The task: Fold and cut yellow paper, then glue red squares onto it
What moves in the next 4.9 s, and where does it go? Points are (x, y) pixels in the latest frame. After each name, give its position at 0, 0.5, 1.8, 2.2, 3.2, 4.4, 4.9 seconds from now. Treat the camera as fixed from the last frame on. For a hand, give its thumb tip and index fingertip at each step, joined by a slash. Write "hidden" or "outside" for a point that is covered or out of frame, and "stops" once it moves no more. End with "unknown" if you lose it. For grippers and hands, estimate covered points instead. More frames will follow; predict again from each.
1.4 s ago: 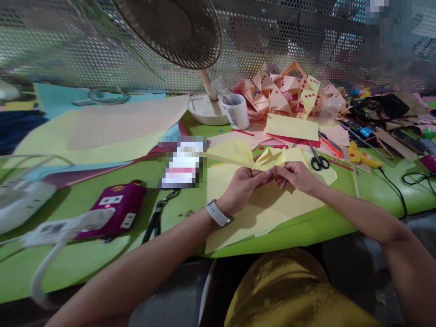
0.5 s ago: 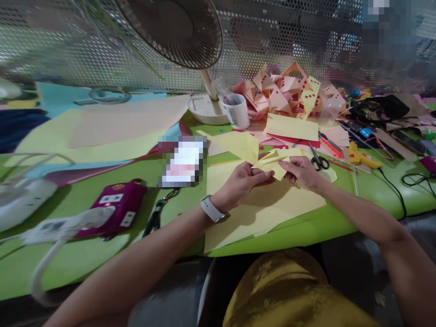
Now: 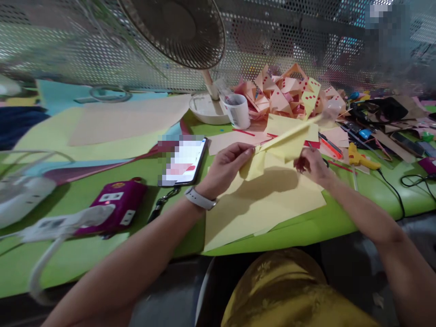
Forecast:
folded yellow paper: (281, 147) (274, 186) (255, 161) (256, 160) (253, 157) (250, 157) (249, 159)
left hand: (258, 153)/(256, 153) (263, 173)/(263, 168) (259, 152)/(261, 157) (266, 156)/(268, 162) (267, 160)/(268, 160) (272, 167)/(273, 163) (273, 168)/(275, 167)
right hand: (292, 154)/(294, 165) (279, 191)/(292, 191) (279, 177)/(271, 168) (274, 189)/(269, 187) (272, 177)/(274, 178) (272, 171)/(278, 176) (271, 172)/(277, 177)

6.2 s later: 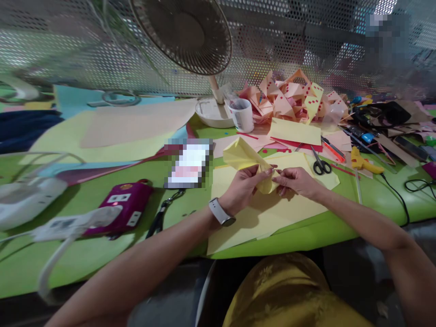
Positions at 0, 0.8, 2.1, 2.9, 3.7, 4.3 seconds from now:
folded yellow paper: (252, 160) (250, 161) (262, 166) (265, 170) (263, 165) (256, 160)
left hand: (275, 170)/(276, 169) (272, 167)/(274, 163) (279, 182)/(281, 180) (283, 187)/(282, 185) (282, 184)/(281, 181) (277, 173)/(276, 173)
right hand: (271, 180)/(277, 185) (268, 187)/(272, 191) (283, 196)/(283, 199) (284, 202)/(286, 205) (281, 196)/(284, 199) (274, 185)/(278, 191)

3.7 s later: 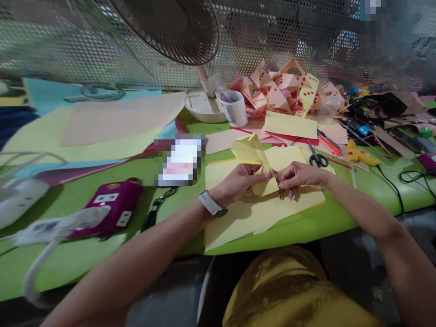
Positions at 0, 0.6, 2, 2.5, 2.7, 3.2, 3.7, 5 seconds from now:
folded yellow paper: (258, 161) (249, 155) (252, 156) (264, 157) (269, 155) (271, 161) (273, 165) (273, 166)
left hand: (277, 180)/(277, 176) (272, 168)/(271, 168) (272, 167)/(272, 162) (267, 178)/(274, 172) (257, 165)/(270, 150) (257, 170)/(265, 159) (259, 175)/(266, 163) (258, 174)/(265, 162)
right hand: (277, 191)/(279, 194) (269, 181)/(274, 187) (273, 170)/(276, 170) (288, 153)/(279, 152) (288, 154)/(277, 152) (289, 159)/(281, 142) (289, 155)/(281, 151) (289, 156)/(282, 153)

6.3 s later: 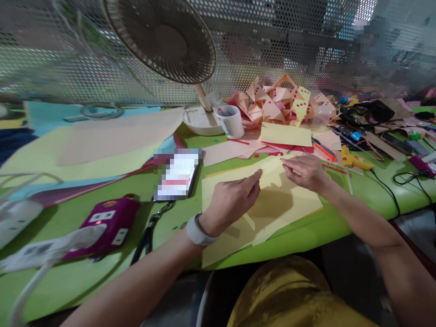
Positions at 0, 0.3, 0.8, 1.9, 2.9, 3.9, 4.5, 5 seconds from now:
folded yellow paper: (269, 174) (269, 174) (273, 179) (271, 190) (270, 201) (262, 173) (252, 162) (257, 174)
left hand: (255, 182)/(261, 171) (256, 182)/(261, 171) (262, 191)/(268, 178) (275, 189)/(277, 197) (276, 189)/(275, 199) (258, 165)/(254, 169) (253, 161)/(248, 151) (263, 166)/(260, 166)
right hand: (285, 166)/(277, 164) (285, 166)/(277, 164) (286, 165)/(280, 165) (277, 168)/(281, 167) (277, 176)/(279, 175) (286, 166)/(275, 153) (310, 140)/(296, 141) outside/(425, 90)

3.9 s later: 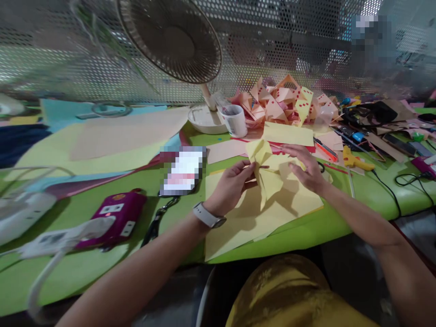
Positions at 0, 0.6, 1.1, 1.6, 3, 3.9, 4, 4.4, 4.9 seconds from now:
folded yellow paper: (264, 171) (254, 160) (259, 172) (264, 176) (265, 169) (260, 186) (261, 193) (251, 190) (258, 176)
left hand: (260, 163)/(257, 167) (256, 158)/(250, 150) (265, 163)/(262, 164) (271, 169)/(267, 168) (247, 172)/(243, 168) (236, 168)/(241, 153) (241, 173)/(247, 157) (246, 175)/(246, 161) (247, 175)/(249, 157)
right hand: (288, 165)/(277, 151) (311, 139)/(298, 140) outside/(425, 91) (430, 119)/(395, 121) (285, 170)/(285, 167) (265, 159)/(268, 162) (258, 168)/(260, 164) (247, 173)/(256, 177) (269, 149)/(273, 156)

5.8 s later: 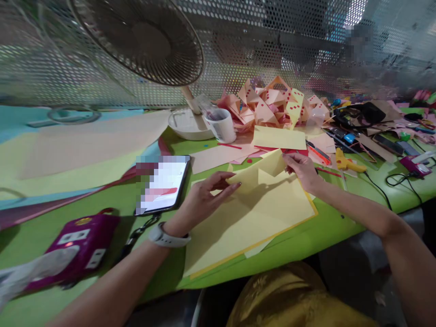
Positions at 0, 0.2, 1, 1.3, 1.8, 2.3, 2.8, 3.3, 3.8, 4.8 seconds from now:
folded yellow paper: (259, 173) (259, 176) (261, 187) (260, 187) (262, 187) (263, 187) (249, 193) (246, 193) stops
yellow hot glue gun: (346, 163) (346, 163) (343, 161) (343, 161) (344, 161) (354, 146) (272, 186) (264, 198) stops
left hand: (239, 186)/(237, 177) (240, 188)/(236, 191) (240, 196)/(237, 196) (242, 198)/(244, 184) (242, 197)/(244, 183) (244, 200)/(245, 185) (240, 201)/(240, 188) (239, 201)/(238, 191) (239, 200)/(238, 192) (239, 198)/(235, 187)
right hand: (282, 156)/(283, 162) (283, 165)/(284, 169) (347, 166)/(346, 153) (345, 168)/(346, 152) (344, 168)/(344, 153) (344, 153)/(343, 152) (263, 199)/(279, 194) (259, 208)/(276, 203) stops

